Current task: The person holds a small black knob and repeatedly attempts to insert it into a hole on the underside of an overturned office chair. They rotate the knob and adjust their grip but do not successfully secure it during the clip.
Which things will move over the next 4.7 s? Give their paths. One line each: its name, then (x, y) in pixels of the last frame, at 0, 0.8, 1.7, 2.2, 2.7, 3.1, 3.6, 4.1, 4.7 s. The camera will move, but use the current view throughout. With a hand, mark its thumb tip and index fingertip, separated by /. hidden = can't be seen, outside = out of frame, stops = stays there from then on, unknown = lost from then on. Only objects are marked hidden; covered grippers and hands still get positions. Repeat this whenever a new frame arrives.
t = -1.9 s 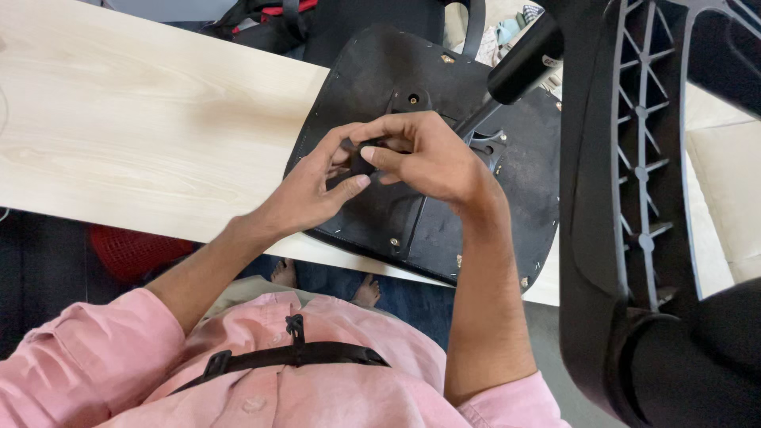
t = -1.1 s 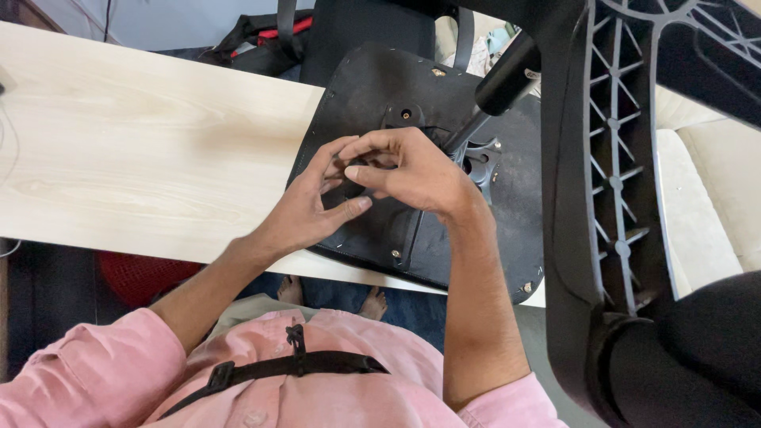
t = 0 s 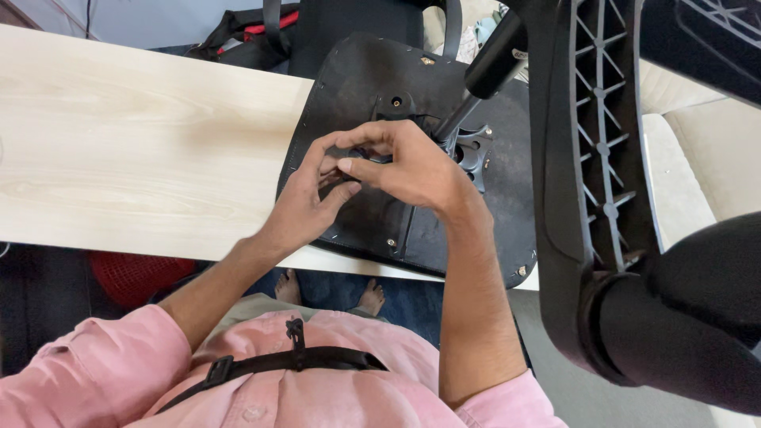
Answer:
left hand: (361, 185)/(349, 129) (357, 183)/(355, 135) (369, 200)/(360, 137) (367, 186)/(358, 163) (363, 180)/(353, 150) (357, 178)/(354, 148) (362, 184)/(353, 152) (361, 182)/(349, 153) (363, 184)/(339, 125)
right hand: (334, 163)/(329, 139) (341, 161)/(333, 149) (345, 164)/(342, 154) (346, 161)/(362, 147) (334, 162)/(323, 137) (325, 163)/(317, 139) (337, 156)/(339, 146) (350, 162)/(356, 148) (335, 158)/(328, 143)

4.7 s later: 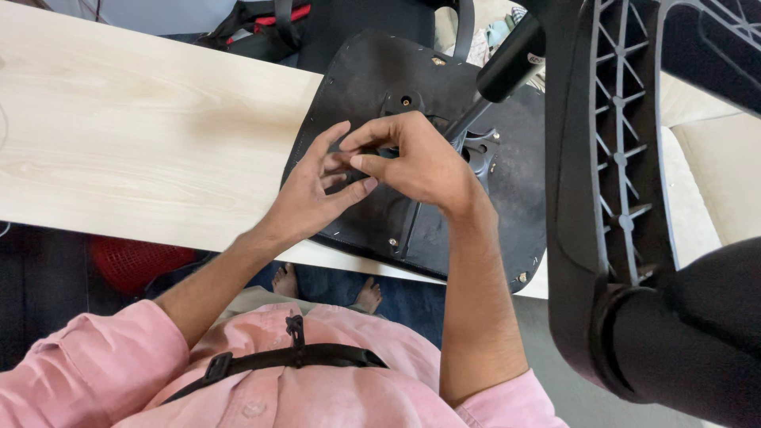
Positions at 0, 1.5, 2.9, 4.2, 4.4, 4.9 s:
left hand: (371, 185)/(349, 126) (370, 179)/(369, 153) (367, 185)/(358, 159) (358, 179)/(361, 148) (362, 188)/(356, 167) (365, 184)/(363, 146)
right hand: (346, 158)/(339, 143) (339, 163)/(343, 139) (350, 165)/(365, 152) (343, 164)/(335, 137) (351, 167)/(360, 147) (336, 163)/(331, 129)

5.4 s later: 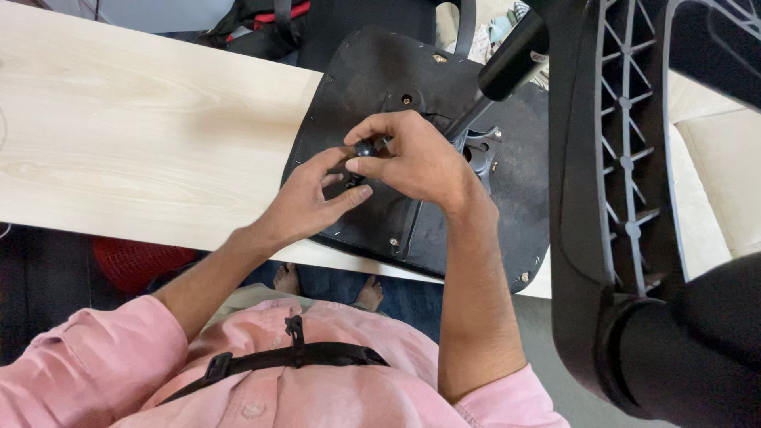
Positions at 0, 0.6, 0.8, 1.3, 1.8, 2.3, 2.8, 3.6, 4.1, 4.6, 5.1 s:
left hand: (367, 191)/(363, 154) (365, 186)/(362, 149) (367, 193)/(358, 156) (371, 197)/(360, 163) (366, 185)/(369, 152) (366, 190)/(362, 145) (362, 187)/(350, 142) (365, 186)/(355, 142) (369, 183)/(367, 137) (368, 191)/(358, 136) (370, 184)/(361, 134)
right hand: (356, 167)/(358, 145) (340, 164)/(337, 141) (354, 161)/(361, 150) (350, 163)/(358, 155) (345, 163)/(346, 143) (351, 160)/(344, 142) (353, 161)/(363, 150) (347, 166)/(354, 147) (345, 161)/(335, 139) (351, 165)/(348, 151) (349, 170)/(355, 155)

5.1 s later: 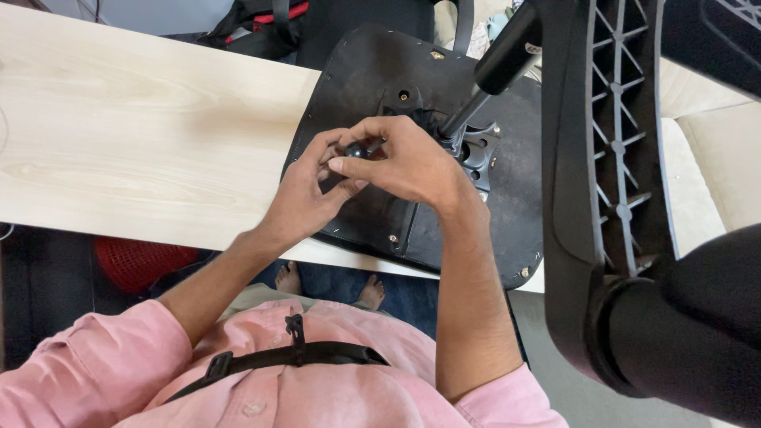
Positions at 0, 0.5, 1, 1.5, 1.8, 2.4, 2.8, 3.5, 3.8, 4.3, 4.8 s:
small black knob-shaped handle: (356, 156) (362, 157) (363, 159) (361, 150) (380, 138) (381, 138) (383, 129) (375, 132) (379, 138) (383, 149) (375, 147)
left hand: (365, 181)/(356, 131) (365, 187)/(359, 135) (361, 195)/(354, 139) (358, 174)/(356, 127) (378, 160)/(381, 135) (386, 164)/(385, 150) (381, 153)/(382, 139) (381, 160)/(372, 135) (381, 166)/(379, 133) (384, 177)/(381, 141) (383, 175)/(373, 126)
right hand: (344, 166)/(350, 152) (343, 160)/(338, 149) (347, 169)/(342, 155) (362, 154)/(359, 131) (376, 139)/(373, 116) (390, 132)/(383, 113) (389, 123)/(383, 104) (368, 135)/(377, 116) (368, 148)/(362, 124) (378, 159)/(372, 137) (367, 148)/(383, 137)

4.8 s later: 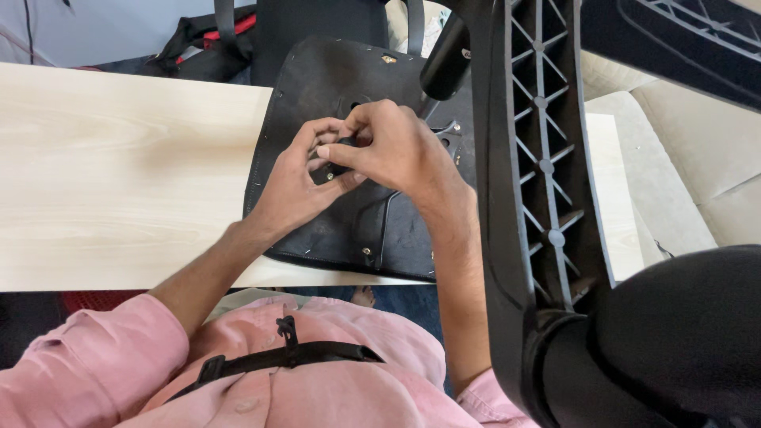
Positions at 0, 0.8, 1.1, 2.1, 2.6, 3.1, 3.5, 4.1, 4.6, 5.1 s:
small black knob-shaped handle: (346, 150) (345, 138) (347, 134) (352, 127) (351, 126) (353, 124) (362, 123) (370, 125) (367, 127) (367, 120)
left hand: (357, 177)/(342, 130) (346, 167)/(336, 126) (350, 168)/(345, 131) (359, 153)/(354, 140) (358, 151)/(353, 136) (357, 150)/(355, 129) (364, 149)/(362, 132) (374, 149)/(370, 120) (373, 151)/(365, 118) (371, 139)/(367, 97)
right hand: (337, 152)/(353, 139) (327, 140)/(345, 134) (332, 140)/(346, 123) (342, 137)/(346, 113) (343, 132)/(345, 110) (342, 130)/(347, 107) (345, 127)/(361, 116) (352, 113)/(352, 102) (359, 118)/(368, 112) (350, 116)/(352, 102)

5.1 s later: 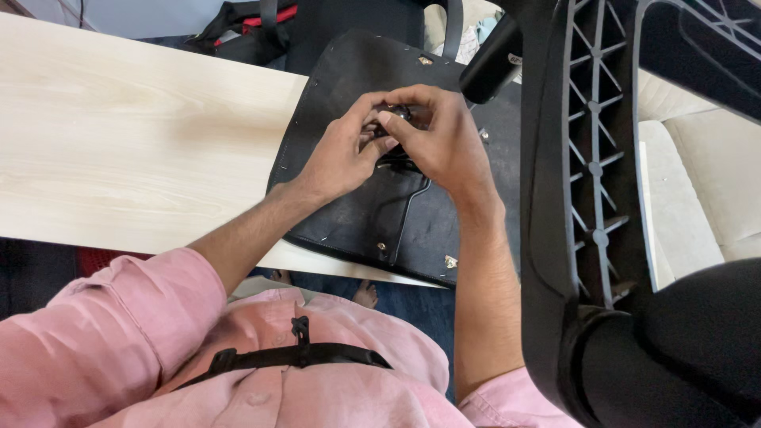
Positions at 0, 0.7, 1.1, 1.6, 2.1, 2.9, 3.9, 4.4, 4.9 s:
small black knob-shaped handle: (396, 119) (390, 118) (380, 118) (374, 118) (368, 117) (381, 117) (388, 114) (399, 117) (401, 117)
left hand: (398, 139)/(398, 96) (388, 143)/(383, 100) (382, 146)/(377, 104) (384, 143)/(377, 95) (376, 139)/(366, 100) (379, 142)/(375, 101) (382, 141)/(387, 111) (391, 142)/(398, 114) (396, 146)/(390, 124)
right hand: (382, 114)/(384, 101) (378, 119)/(384, 110) (370, 123)/(378, 111) (366, 113)/(363, 91) (358, 119)/(367, 98) (363, 127)/(377, 102) (366, 117)/(374, 87) (379, 111)/(378, 93) (387, 115)/(387, 102)

